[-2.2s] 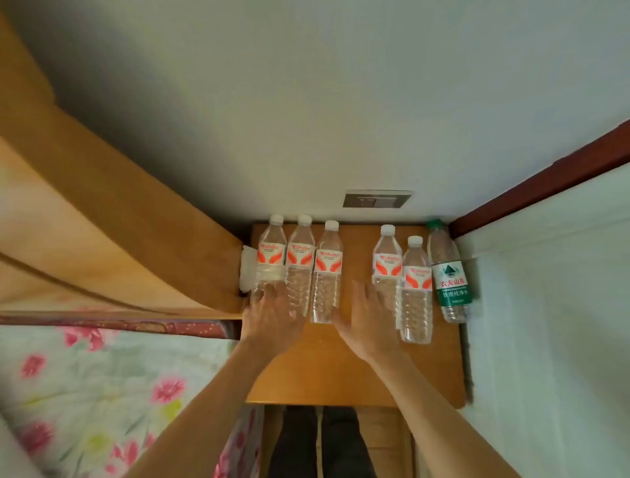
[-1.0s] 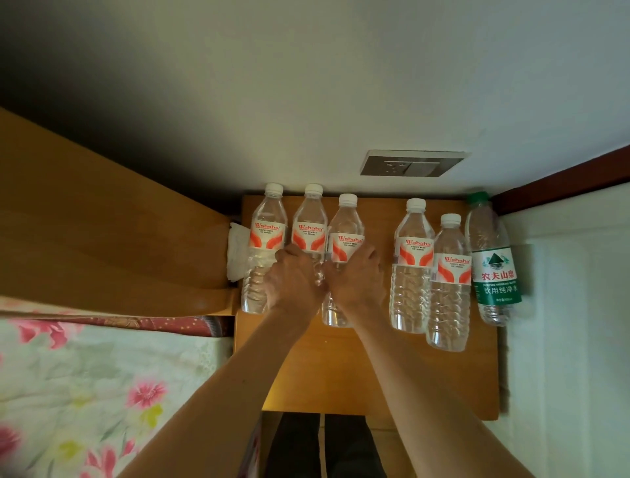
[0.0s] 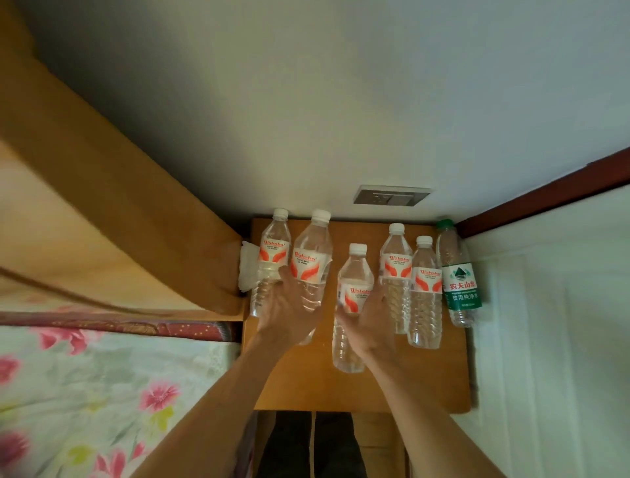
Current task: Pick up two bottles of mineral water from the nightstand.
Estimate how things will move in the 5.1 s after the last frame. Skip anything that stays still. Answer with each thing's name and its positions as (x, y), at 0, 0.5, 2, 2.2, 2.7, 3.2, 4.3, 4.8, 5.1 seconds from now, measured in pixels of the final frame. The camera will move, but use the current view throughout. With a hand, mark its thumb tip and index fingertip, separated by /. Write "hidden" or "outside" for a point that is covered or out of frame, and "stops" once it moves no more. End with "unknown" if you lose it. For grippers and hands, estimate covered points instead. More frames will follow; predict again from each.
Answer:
clear water bottle with red-and-white label: (308, 274) (304, 287) hidden hidden hidden hidden hidden hidden hidden
clear water bottle with red-and-white label: (352, 307) (386, 326) hidden hidden hidden hidden hidden hidden hidden
left hand: (330, 296)/(295, 268) (319, 338)/(293, 262) unknown
right hand: (335, 306)/(366, 283) (367, 334)/(402, 291) unknown

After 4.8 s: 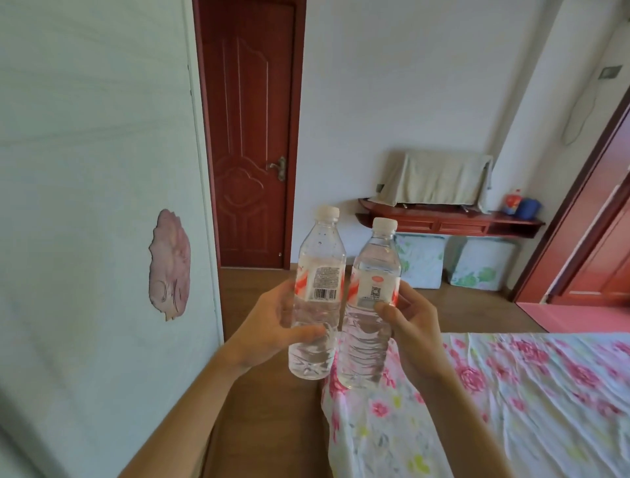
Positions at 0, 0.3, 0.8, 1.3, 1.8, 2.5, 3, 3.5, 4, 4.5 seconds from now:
clear water bottle with red-and-white label: (318, 294) (300, 265) (300, 214) (291, 200) (288, 183) (289, 168) (297, 162) (287, 160) (261, 151) (232, 147)
clear water bottle with red-and-white label: (371, 303) (343, 272) (334, 214) (322, 200) (309, 183) (306, 167) (314, 162) (301, 159) (275, 148) (245, 145)
left hand: (324, 329)/(320, 283) (307, 290)/(303, 258) (309, 227)/(301, 210) (295, 214)/(293, 199) (290, 193)/(288, 182) (291, 174)/(290, 168) (299, 166)/(297, 163) (289, 163)/(288, 161) (264, 154)/(262, 151) (237, 150)/(231, 148)
right hand: (370, 302)/(371, 280) (346, 271)/(342, 254) (332, 210)/(332, 201) (323, 199)/(321, 189) (311, 183)/(309, 174) (307, 167)/(306, 159) (314, 161)/(314, 156) (301, 155)/(300, 155) (276, 145)/(274, 145) (245, 144)/(243, 141)

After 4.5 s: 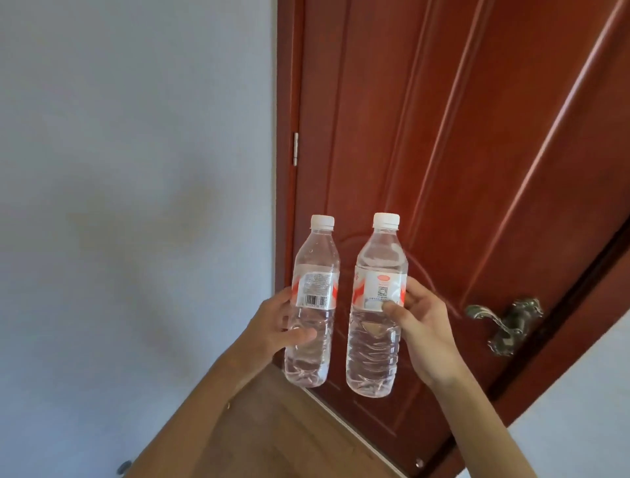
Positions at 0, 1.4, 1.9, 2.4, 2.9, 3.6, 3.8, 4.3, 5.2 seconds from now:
clear water bottle with red-and-white label: (313, 302) outside hidden hidden outside outside outside outside outside
clear water bottle with red-and-white label: (377, 306) outside outside outside outside outside outside outside outside
left hand: (321, 332)/(317, 293) outside unknown
right hand: (374, 305)/(376, 279) outside outside outside outside outside outside outside outside

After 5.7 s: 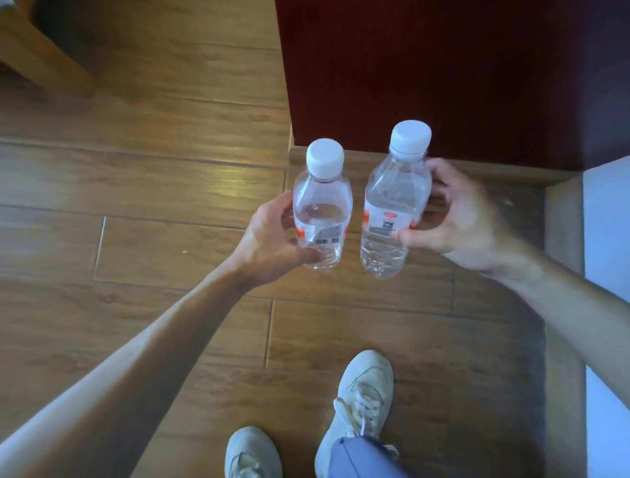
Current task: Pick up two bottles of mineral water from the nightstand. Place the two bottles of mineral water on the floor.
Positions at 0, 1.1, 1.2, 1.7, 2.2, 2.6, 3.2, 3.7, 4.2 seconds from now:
clear water bottle with red-and-white label: (321, 209) (318, 192) (319, 189) (315, 186) stops
clear water bottle with red-and-white label: (395, 203) (356, 195) (356, 195) (350, 191) (350, 191) (352, 193) (352, 192) (345, 193) (345, 193)
left hand: (319, 258)/(318, 212) (317, 219)/(319, 184) (320, 217)/(321, 183) (317, 212)/(316, 179) (315, 215)/(318, 183) (316, 213)/(317, 182) (315, 211)/(314, 179) (298, 271)/(277, 219) (208, 360)/(168, 257)
right hand: (398, 239)/(404, 190) (355, 214)/(362, 178) (354, 213)/(361, 173) (352, 208)/(351, 170) (353, 210)/(352, 171) (353, 212)/(355, 176) (355, 213)/(355, 173) (366, 280)/(378, 230) (353, 370)/(366, 260)

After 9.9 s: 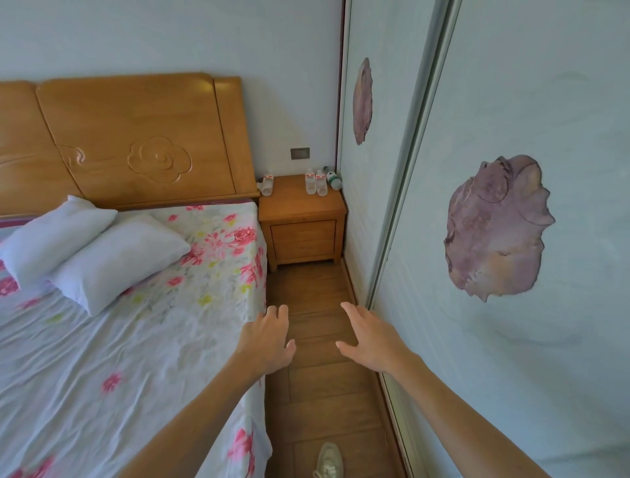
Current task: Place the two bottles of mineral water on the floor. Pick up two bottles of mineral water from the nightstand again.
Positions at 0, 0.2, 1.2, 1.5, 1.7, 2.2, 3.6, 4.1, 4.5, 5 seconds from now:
left hand: (299, 331)/(289, 301) (304, 297)/(294, 274) (298, 220)/(291, 202) (284, 204)/(278, 189) (279, 196)/(274, 183) (282, 178)/(276, 169) (277, 144)/(274, 141) (277, 154)/(274, 152) (277, 165)/(274, 163) (276, 178)/(272, 175)
right hand: (334, 337)/(341, 296) (339, 296)/(346, 262) (320, 223)/(329, 202) (307, 204)/(314, 186) (301, 195)/(308, 179) (301, 178)/(307, 165) (296, 145)/(299, 140) (298, 158)/(303, 152) (300, 168)/(305, 164) (303, 175)/(309, 174)

